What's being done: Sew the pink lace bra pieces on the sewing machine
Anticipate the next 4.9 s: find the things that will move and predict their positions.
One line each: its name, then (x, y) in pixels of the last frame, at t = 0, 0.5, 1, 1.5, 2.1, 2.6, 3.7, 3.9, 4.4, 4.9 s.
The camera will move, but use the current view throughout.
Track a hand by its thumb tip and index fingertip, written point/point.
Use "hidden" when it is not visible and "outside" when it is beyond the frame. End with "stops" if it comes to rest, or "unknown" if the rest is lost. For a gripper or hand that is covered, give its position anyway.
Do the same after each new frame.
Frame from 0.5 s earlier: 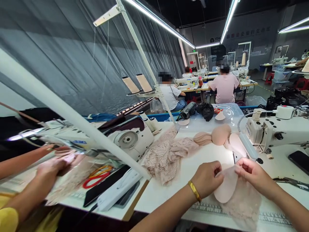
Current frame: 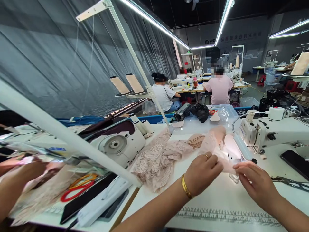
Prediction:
pink lace bra piece: (217, 150) (218, 159) (218, 159) (217, 159) (216, 153) (216, 151) (219, 177) (223, 184) (231, 192) (237, 189)
beige foam bra pad: (226, 162) (233, 165) (237, 166) (237, 164) (240, 167) (236, 157) (228, 177) (231, 183) (238, 197) (244, 194)
left hand: (217, 171)/(217, 173) (232, 175)/(228, 175) (236, 176)/(235, 176) (238, 176)/(237, 176) (237, 167)/(237, 167) (238, 163)/(237, 161) outside/(250, 217) (227, 193)/(232, 188) (225, 177)/(230, 175) (230, 179)/(236, 175)
right hand: (242, 174)/(236, 176) (250, 170)/(240, 173) (252, 177)/(244, 180) (255, 175)/(244, 175) (251, 167)/(241, 164) (252, 166)/(249, 171) (237, 173)/(236, 163) (243, 190)/(242, 175) (248, 197)/(248, 177) (252, 189)/(252, 170)

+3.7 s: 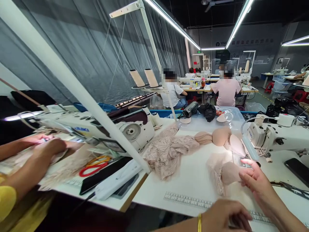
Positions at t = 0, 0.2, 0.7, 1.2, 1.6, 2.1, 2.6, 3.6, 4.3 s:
pink lace bra piece: (223, 173) (226, 179) (233, 187) (240, 185) (241, 183) (239, 175) (243, 193) (245, 189) (246, 180)
beige foam bra pad: (232, 174) (234, 179) (240, 192) (246, 191) (247, 189) (246, 182) (246, 176) (245, 173) (243, 164)
left hand: (249, 225)/(250, 212) (231, 186)/(235, 184) (230, 172)/(234, 172) (235, 175)/(240, 172) (241, 174)/(242, 169) (243, 169)/(243, 168) (239, 193)/(238, 191) (238, 186)/(237, 183) (235, 173)/(233, 173)
right hand: (241, 171)/(240, 162) (245, 187)/(244, 174) (250, 194)/(250, 177) (254, 187)/(255, 171) (255, 185)/(256, 171) (254, 193)/(255, 170) (254, 168)/(245, 172) (256, 168)/(248, 170) (256, 173)/(246, 171)

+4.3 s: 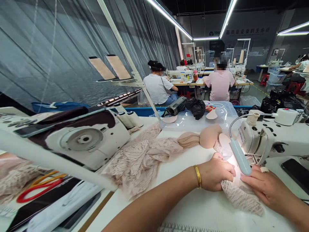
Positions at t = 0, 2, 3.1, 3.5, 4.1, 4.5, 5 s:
pink lace bra piece: (239, 193) (235, 182) (237, 176) (237, 175) (238, 176) (227, 161) (226, 154)
beige foam bra pad: (236, 173) (235, 173) (239, 177) (239, 176) (240, 177) (231, 165) (229, 154)
right hand: (251, 182)/(239, 181) (247, 185)/(235, 172) (252, 175)/(242, 171) (253, 172)/(249, 173) (254, 175)/(246, 173) (253, 185)/(247, 190) (250, 178)/(244, 180)

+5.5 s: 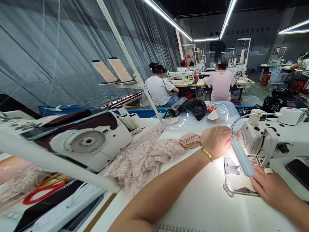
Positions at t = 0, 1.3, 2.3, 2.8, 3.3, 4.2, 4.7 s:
pink lace bra piece: hidden (205, 168) outside hidden hidden hidden hidden
pink lace bra piece: hidden hidden hidden hidden (117, 122) (217, 190) (219, 185)
pink lace bra piece: hidden hidden hidden hidden (117, 142) outside (171, 199)
right hand: (253, 178)/(249, 178) (249, 179)/(249, 183) outside unknown

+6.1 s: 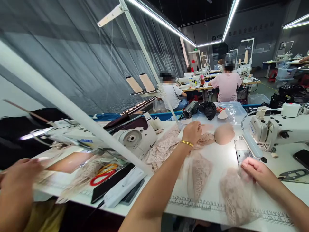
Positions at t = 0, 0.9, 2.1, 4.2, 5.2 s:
pink lace bra piece: (237, 195) (242, 176) (227, 159) (226, 149) (240, 185)
beige foam bra pad: (204, 130) (241, 165) (246, 163) (245, 154) (251, 192)
left hand: (202, 128)/(203, 129) (235, 168)/(232, 165) (243, 169)/(242, 170) (244, 157)/(245, 155) (229, 168)/(243, 174)
right hand: (242, 162)/(244, 173) (256, 174)/(252, 163) (262, 169)/(253, 173) (260, 162)/(261, 170) (259, 198)/(261, 177)

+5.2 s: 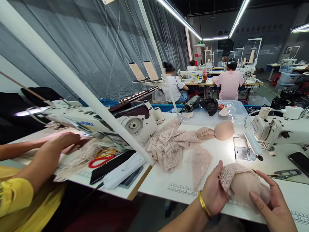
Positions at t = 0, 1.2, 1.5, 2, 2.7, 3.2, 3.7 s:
pink lace bra piece: (237, 179) (243, 180) (244, 176) (247, 186) (247, 182) (248, 181) (250, 173)
beige foam bra pad: (246, 186) (251, 183) (251, 182) (247, 167) (247, 166) (246, 164) (245, 157)
left hand: (229, 162)/(241, 170) (246, 169)/(246, 168) (247, 172)/(250, 170) (239, 182)/(240, 181) (240, 180)/(238, 178) (239, 173)/(237, 173) (239, 165)/(237, 167)
right hand: (253, 192)/(257, 174) (256, 189)/(258, 172) (260, 193)/(263, 171) (256, 165)/(247, 167) (257, 163)/(249, 165) (258, 164)/(249, 165) (256, 171)/(248, 170)

